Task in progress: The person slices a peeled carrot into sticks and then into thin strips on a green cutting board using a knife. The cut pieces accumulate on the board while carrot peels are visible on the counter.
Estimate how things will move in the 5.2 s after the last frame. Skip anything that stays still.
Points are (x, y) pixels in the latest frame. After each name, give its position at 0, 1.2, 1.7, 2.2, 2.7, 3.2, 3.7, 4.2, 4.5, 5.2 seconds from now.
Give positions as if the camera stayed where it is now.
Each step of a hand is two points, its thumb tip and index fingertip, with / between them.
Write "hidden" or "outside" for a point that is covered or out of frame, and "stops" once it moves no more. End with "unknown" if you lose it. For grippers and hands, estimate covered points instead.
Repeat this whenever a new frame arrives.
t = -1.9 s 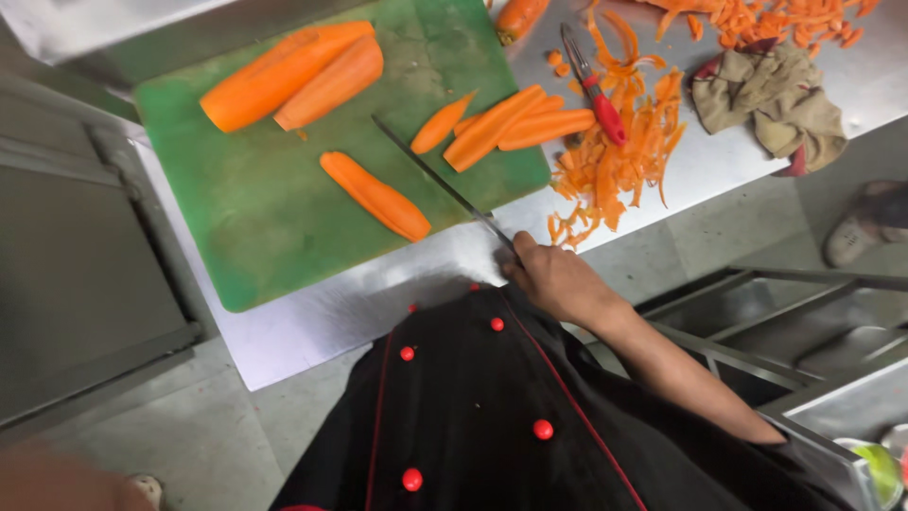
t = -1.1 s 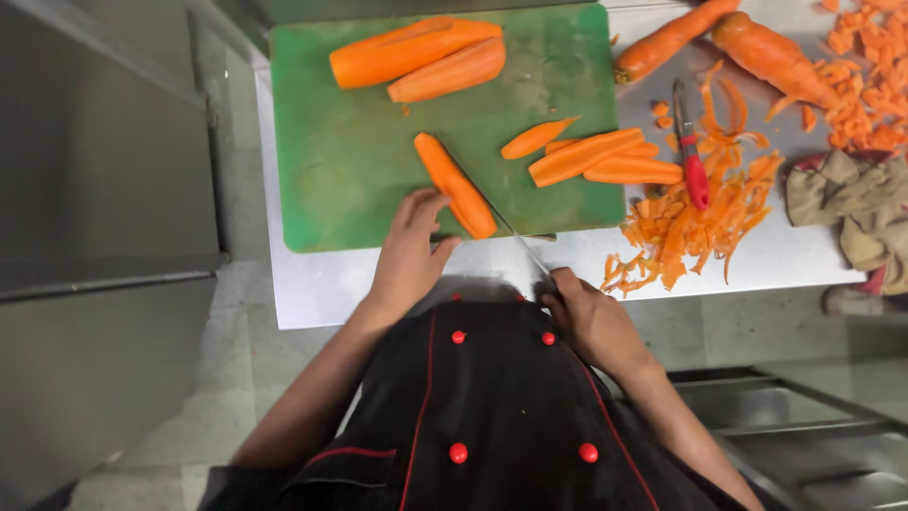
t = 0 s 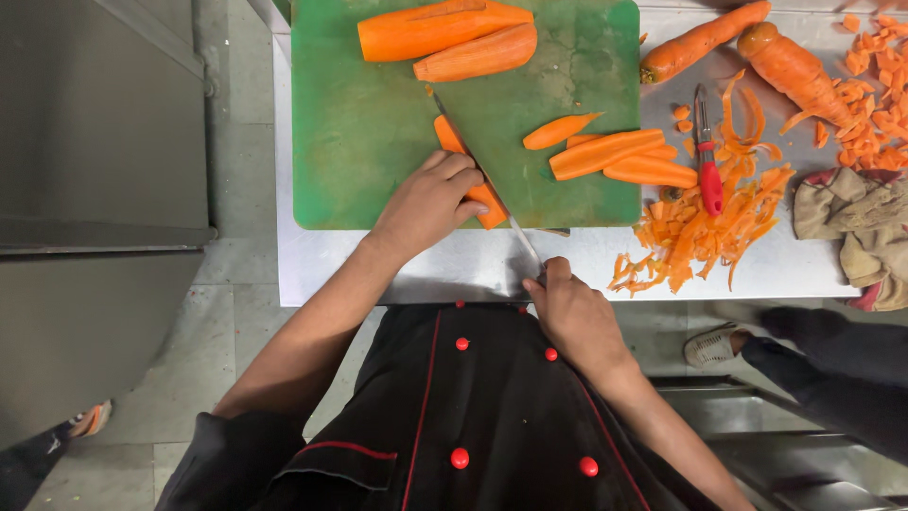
long kitchen knife: (508, 217) (509, 230) (514, 224) (519, 214) (522, 228) (528, 201) (525, 178) (527, 177) (508, 203) (503, 221)
thick pale peeled carrot half: (477, 54) (477, 54) (477, 54) (477, 54) (477, 54) (486, 64) (487, 88) (478, 86) stops
left hand: (481, 213)/(479, 183) (560, 146)/(568, 91) (570, 147)/(581, 93) (582, 138)/(592, 91) (476, 221)/(483, 204) (478, 222)/(486, 206) (506, 197)/(502, 184) (480, 197)/(488, 183) (477, 203)/(482, 187) (476, 219)/(481, 201)
right hand: (529, 284)/(555, 280) (529, 280)/(547, 280) (532, 283)/(549, 278) (534, 280)/(558, 273) (539, 286)/(559, 276) (552, 268)/(577, 257) (561, 237)/(577, 212) (563, 240)/(581, 219) (539, 271)/(559, 250) (523, 287)/(547, 281)

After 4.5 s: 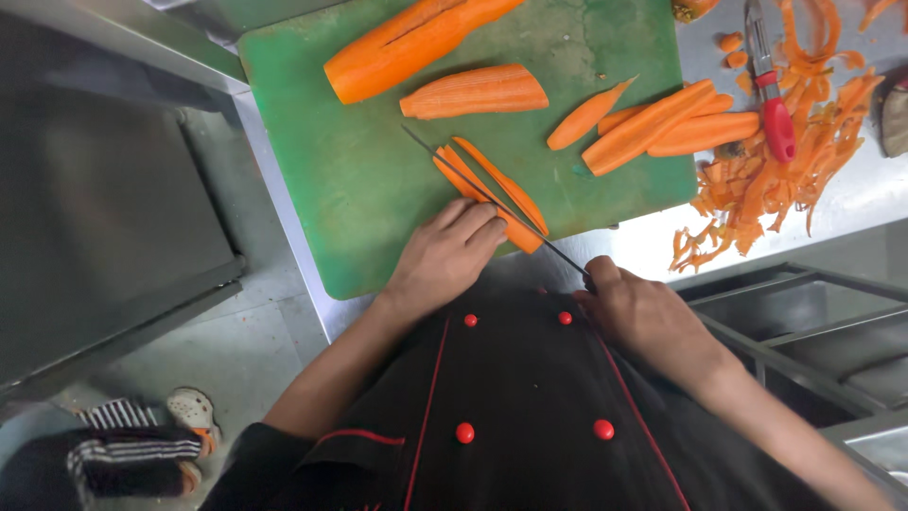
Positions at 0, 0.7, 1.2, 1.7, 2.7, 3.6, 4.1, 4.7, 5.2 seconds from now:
long kitchen knife: (532, 229) (528, 242) (528, 253) (525, 257) (594, 224) (605, 280) (561, 279) (563, 261) (571, 280)
narrow peeled carrot slab: (490, 197) (486, 217) (482, 217) (480, 213) (472, 227) (509, 207) (471, 218) (468, 206) (470, 202)
left hand: (497, 243)/(500, 226) (499, 263)/(501, 244) (546, 130)/(540, 76) (534, 131)/(538, 67) (451, 257)/(509, 220) (507, 231)/(543, 207) (480, 253)/(494, 213) (476, 222)/(482, 212) (474, 212)/(483, 206)
right hand: (580, 303)/(600, 278) (562, 311)/(588, 300) (558, 305)/(579, 302) (552, 298)/(571, 291) (609, 320)/(636, 300) (608, 356)/(633, 351) (586, 360)/(608, 344) (589, 336)/(614, 330) (602, 358)/(638, 334)

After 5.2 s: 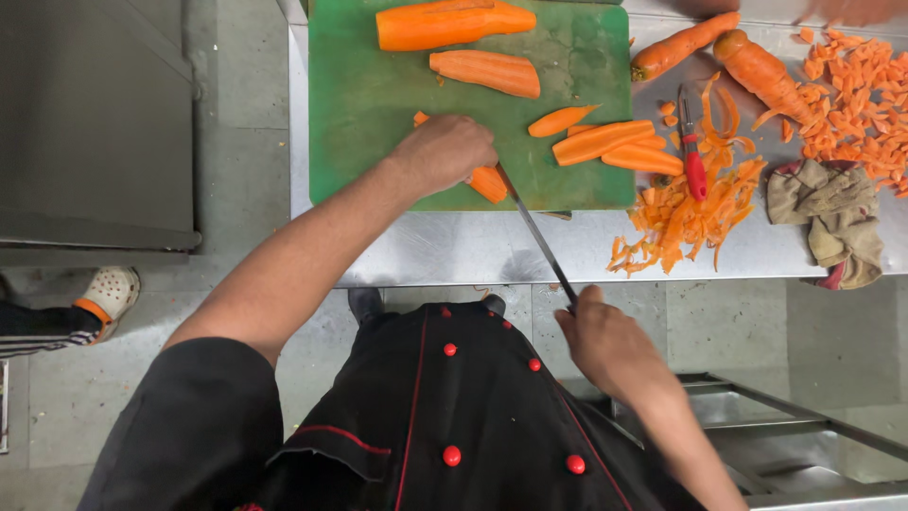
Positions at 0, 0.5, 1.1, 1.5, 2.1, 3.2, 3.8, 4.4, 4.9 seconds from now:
long kitchen knife: (538, 238) (539, 222) (533, 215) (511, 209) (529, 221) (506, 205) (527, 201) (527, 200) (506, 203)
narrow peeled carrot slab: (463, 159) (463, 156) (465, 154) (467, 151) (468, 155) (481, 149) stops
left hand: (465, 169)/(473, 165) (465, 170)/(474, 163) (467, 177)/(468, 167) (469, 171)/(470, 166) (461, 157)/(465, 160) (462, 158)/(465, 160) (448, 144)/(460, 125) (450, 130)/(454, 125) (454, 132)/(453, 128)
right hand: (556, 310)/(588, 294) (566, 298)/(595, 296) (552, 285)/(580, 283) (518, 272)/(545, 264) (557, 296)/(586, 294) (518, 277)/(538, 273) (544, 271)/(572, 267) (549, 274)/(578, 269) (516, 265)/(542, 262)

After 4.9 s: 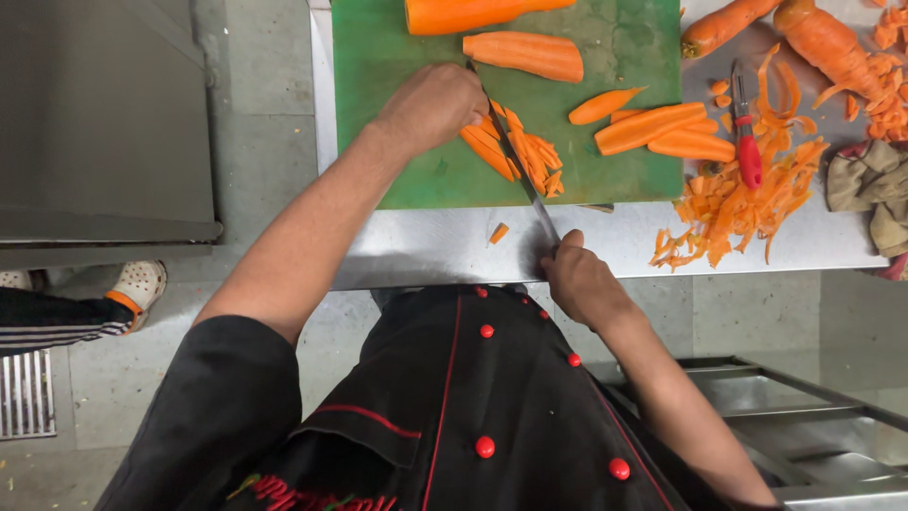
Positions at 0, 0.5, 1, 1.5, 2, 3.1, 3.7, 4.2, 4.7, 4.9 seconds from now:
long kitchen knife: (532, 192) (549, 181) (530, 186) (552, 166) (555, 172) (556, 180) (549, 189) (559, 197) (545, 207) (525, 198)
left hand: (478, 118)/(477, 114) (462, 107)/(464, 102) (468, 110)/(466, 103) (468, 99)/(466, 89) (454, 86)/(457, 77) (473, 99)/(477, 95) (467, 97)/(471, 94) (479, 137)/(483, 126) (480, 134)/(478, 131) (481, 137)/(479, 133)
right hand: (544, 255)/(570, 252) (576, 252)/(607, 247) (542, 246)/(567, 240) (580, 238)/(608, 231) (584, 245)/(612, 238) (569, 236)/(588, 231) (562, 242)/(576, 241) (585, 267)/(617, 262) (568, 282)/(597, 281) (540, 271)/(567, 266)

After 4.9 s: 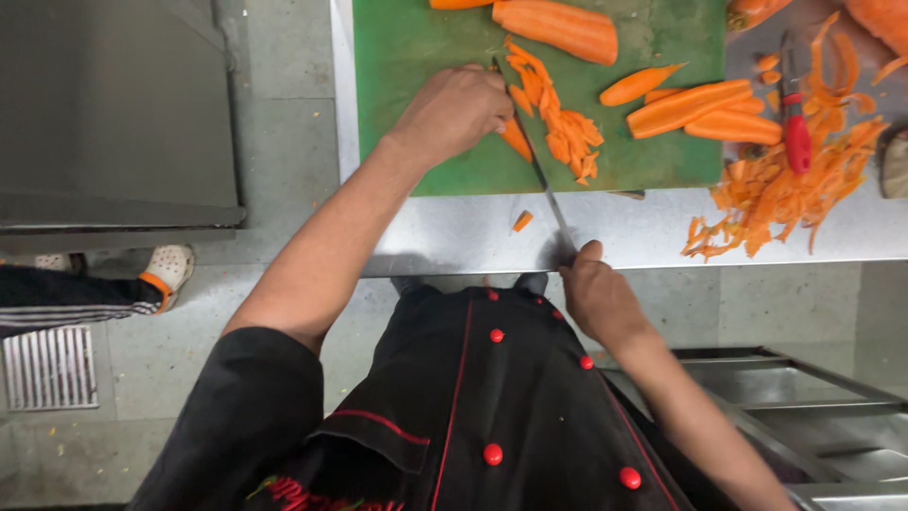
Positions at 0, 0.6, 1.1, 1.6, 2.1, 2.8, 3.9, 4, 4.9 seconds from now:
long kitchen knife: (548, 192) (545, 187) (548, 187) (577, 189) (554, 197) (629, 177) (560, 219) (563, 221) (576, 232)
narrow peeled carrot slab: (541, 121) (549, 121) (557, 122) (561, 120) (556, 119) (567, 119) (588, 114) stops
long flat stacked carrot slices: (688, 108) (688, 108) (688, 108) (688, 108) (688, 108) (688, 108) (688, 108) (704, 101) (708, 104)
left hand: (503, 127)/(500, 123) (504, 130)/(501, 123) (502, 131)/(503, 122) (488, 113)/(494, 98) (489, 113)/(495, 104) (504, 116)/(513, 104) (669, 110)/(659, 84) (678, 133)/(674, 97) (712, 134)/(714, 103)
right hand: (561, 269)/(589, 264) (557, 258)/(583, 253) (557, 264)/(586, 253) (590, 253)/(620, 249) (571, 274)/(603, 276) (631, 264)/(658, 266) (589, 284)/(589, 253) (589, 285)/(590, 253) (593, 290)/(593, 261)

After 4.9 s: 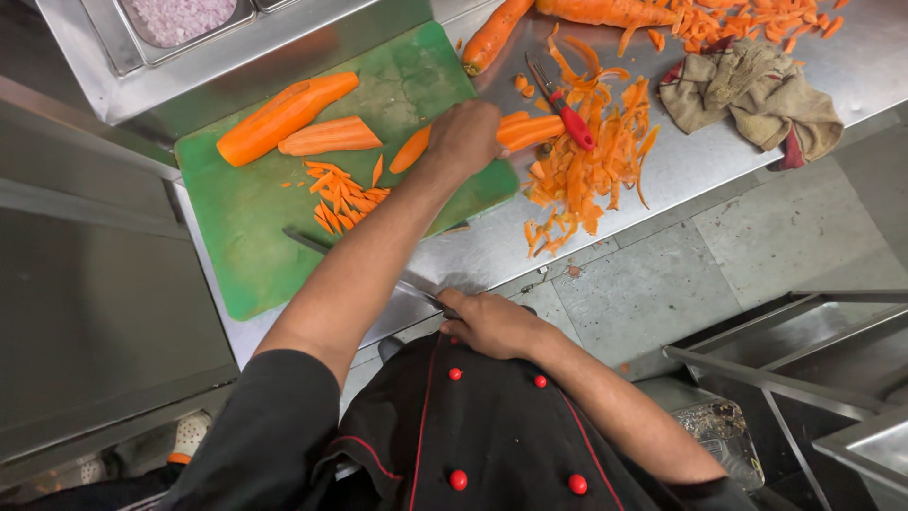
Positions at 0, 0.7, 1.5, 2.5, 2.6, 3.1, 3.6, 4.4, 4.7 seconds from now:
long kitchen knife: (409, 285) (407, 293) (380, 257) (374, 261) (371, 261) (356, 263) (366, 261) stops
long flat stacked carrot slices: (485, 135) (422, 102) (303, 242) (304, 241) (301, 239) (304, 245) (301, 246) stops
left hand: (503, 155)/(492, 131) (405, 161)/(383, 146) (308, 267)/(283, 228) (356, 280)/(311, 237) (353, 277)/(312, 238) (330, 274)/(306, 237) (327, 164)/(312, 162) (322, 157)/(307, 139) (280, 268)/(273, 246)
right hand: (443, 330)/(440, 303) (433, 327)/(436, 305) (412, 311)/(420, 285) (398, 305)/(406, 277) (395, 304)/(405, 276) (381, 306)/(392, 279) (392, 305)/(410, 292) (400, 298)/(419, 286) (398, 302)/(416, 287)

